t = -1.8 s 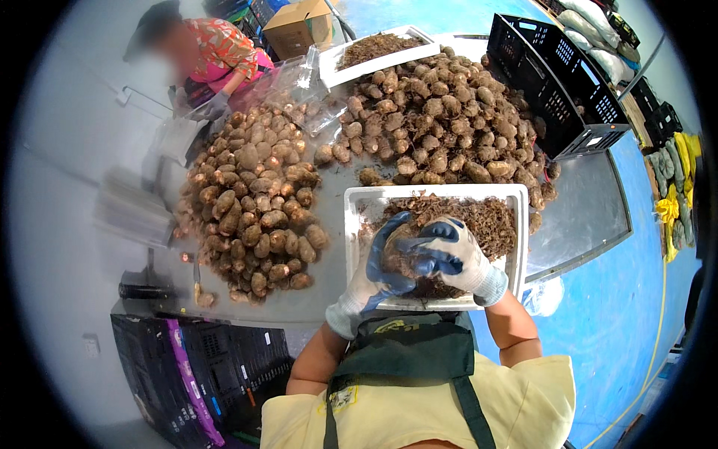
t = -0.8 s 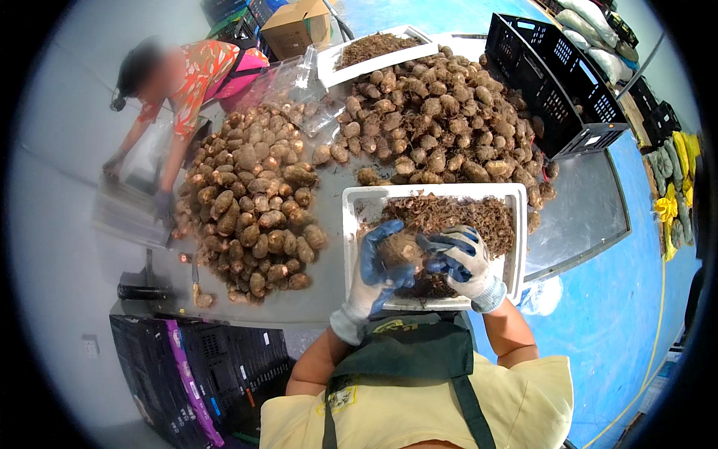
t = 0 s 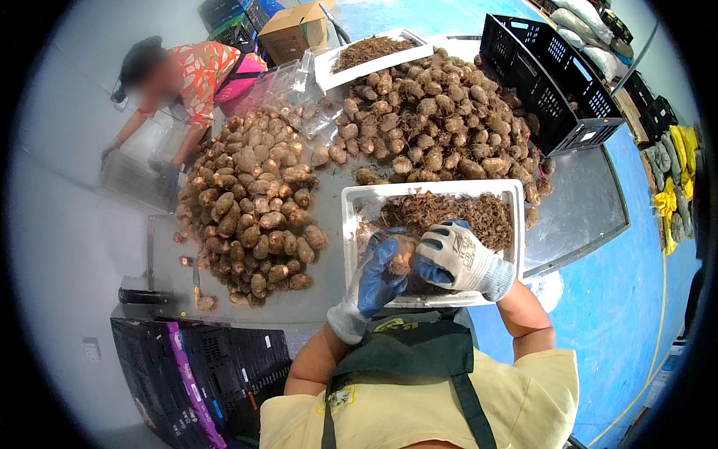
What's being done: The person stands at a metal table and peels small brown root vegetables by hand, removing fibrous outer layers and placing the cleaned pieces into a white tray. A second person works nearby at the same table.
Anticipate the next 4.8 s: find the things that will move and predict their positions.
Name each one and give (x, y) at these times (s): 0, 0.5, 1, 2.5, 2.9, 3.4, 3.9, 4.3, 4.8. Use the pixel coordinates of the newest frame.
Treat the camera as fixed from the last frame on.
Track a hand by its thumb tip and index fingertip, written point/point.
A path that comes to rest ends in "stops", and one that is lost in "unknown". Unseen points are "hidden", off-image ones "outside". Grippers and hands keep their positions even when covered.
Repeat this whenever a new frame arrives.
large brown taro root: (402, 255) (401, 257) (401, 259) (398, 245) (391, 238) (393, 239) (392, 241) (387, 233) (382, 231)
left hand: (385, 242)/(403, 238) (384, 233)/(415, 240) (378, 240)/(410, 241) (401, 254)/(397, 234) (362, 234)/(387, 217) (389, 238)/(387, 215) (391, 247)/(386, 219) (363, 232)/(385, 213) (355, 230)/(380, 215)
right hand: (428, 273)/(419, 244) (432, 264)/(418, 247) (443, 231)/(448, 202) (413, 274)/(422, 236) (423, 255)/(433, 232) (406, 271)/(415, 241) (408, 263)/(418, 239) (421, 243)/(429, 221) (419, 246)/(431, 227)

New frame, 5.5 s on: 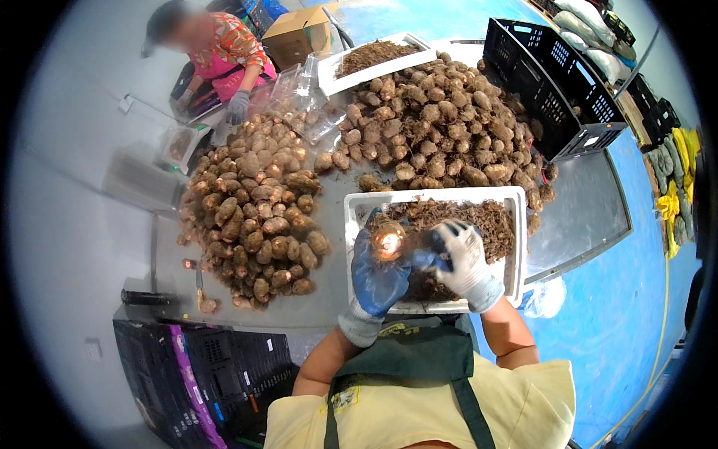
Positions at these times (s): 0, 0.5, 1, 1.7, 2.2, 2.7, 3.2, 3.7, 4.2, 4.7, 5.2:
large brown taro root: (388, 240) (378, 235) (382, 240) (399, 252) (402, 251) (403, 253) stops
left hand: (374, 243)/(386, 224) (358, 238)/(377, 217) (367, 244)/(377, 217) (384, 245)/(397, 216) (400, 258)/(399, 220) (417, 282)/(399, 222) (420, 274)/(386, 223) (424, 271)/(390, 225) (421, 274)/(396, 232) (424, 272)/(398, 232) (413, 270)/(399, 233)
right hand: (429, 261)/(434, 232) (427, 264)/(432, 232) (426, 255)/(433, 233) (416, 285)/(408, 243) (442, 241)/(442, 202) (454, 226)/(455, 199) (433, 263)/(424, 241) (417, 270)/(415, 231) (450, 243)/(453, 217) (447, 244)/(454, 214) (441, 252)/(446, 218)

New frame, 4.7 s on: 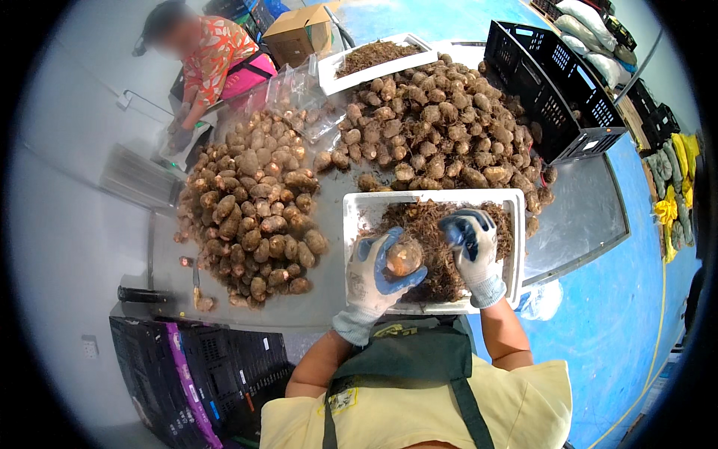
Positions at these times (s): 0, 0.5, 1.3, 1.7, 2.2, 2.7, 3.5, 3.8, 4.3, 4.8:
large brown taro root: (404, 256) (403, 256) (408, 255) (402, 253) (397, 252) (395, 246) (208, 167) hidden hidden hidden
small brown taro root: (367, 182) (367, 182) (367, 182) (367, 182) (367, 182) (367, 182) (367, 182) (367, 188) (368, 200) (395, 247)
left hand: (422, 272)/(396, 232) (411, 270)/(397, 233) (420, 279)/(392, 224) (412, 276)/(390, 225) (403, 276)/(392, 230) (389, 267)/(386, 238) (219, 172)/(198, 172) (315, 192)/(295, 174) (348, 208)/(372, 198) (393, 247)/(392, 229)
right hand: (445, 244)/(453, 215) (439, 252)/(444, 218) (427, 271)/(426, 249) (420, 276)/(424, 238) (427, 263)/(433, 233) (423, 269)/(423, 238) (399, 175)/(399, 158) (373, 189)/(375, 179) (373, 219)/(371, 180) (429, 244)/(423, 221)

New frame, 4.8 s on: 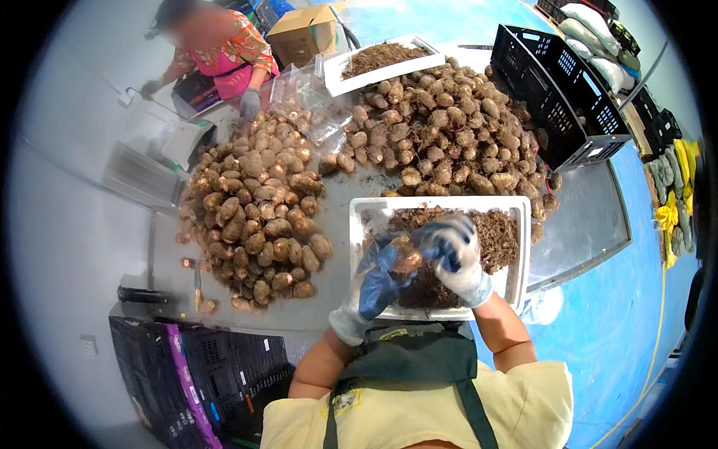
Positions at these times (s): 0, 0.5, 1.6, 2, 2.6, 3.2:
left hand: (403, 256)/(401, 237) (403, 255)/(415, 244) (391, 266)/(393, 245) (412, 274)/(401, 241) (428, 283)/(399, 229) (425, 296)/(403, 239)
right hand: (438, 253)/(434, 230) (431, 275)/(423, 253) (436, 267)/(446, 237) (428, 277)/(434, 244) (432, 279)/(436, 257) (426, 286)/(432, 257)

